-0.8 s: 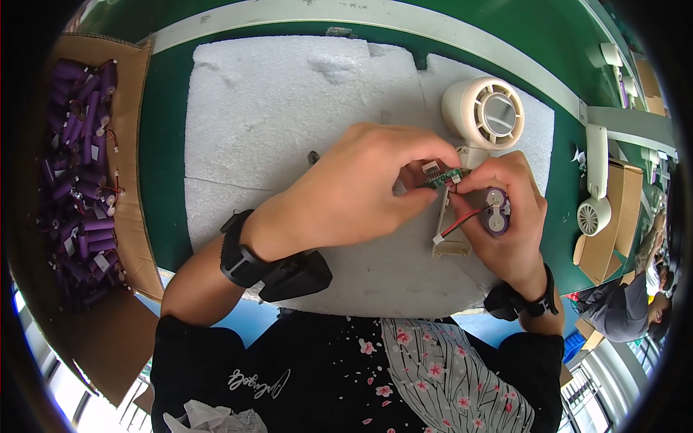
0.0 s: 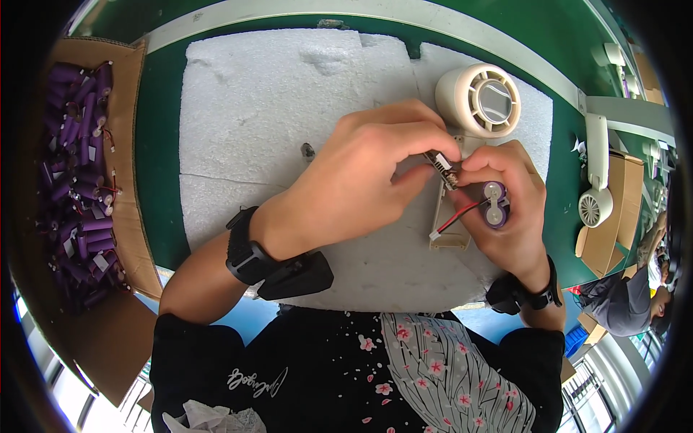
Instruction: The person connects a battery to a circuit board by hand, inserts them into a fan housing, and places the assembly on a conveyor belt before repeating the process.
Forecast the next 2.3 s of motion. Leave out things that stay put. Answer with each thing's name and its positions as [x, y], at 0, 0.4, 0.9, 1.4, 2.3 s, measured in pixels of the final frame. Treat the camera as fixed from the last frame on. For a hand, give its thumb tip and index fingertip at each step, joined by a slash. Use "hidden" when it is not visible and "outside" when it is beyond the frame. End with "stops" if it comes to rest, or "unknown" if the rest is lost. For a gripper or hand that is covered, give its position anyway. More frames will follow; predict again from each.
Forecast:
purple battery pack with wire connector: [495, 205] [491, 213] [512, 196] [513, 192] [500, 203]
left hand: [420, 165]/[453, 160] [410, 179]/[438, 173] [428, 196]/[448, 177] [440, 199]/[454, 182] [433, 184]/[451, 166]
right hand: [456, 195]/[464, 164] [455, 206]/[454, 185] [466, 192]/[464, 169] [466, 186]/[465, 160] [453, 181]/[455, 168]

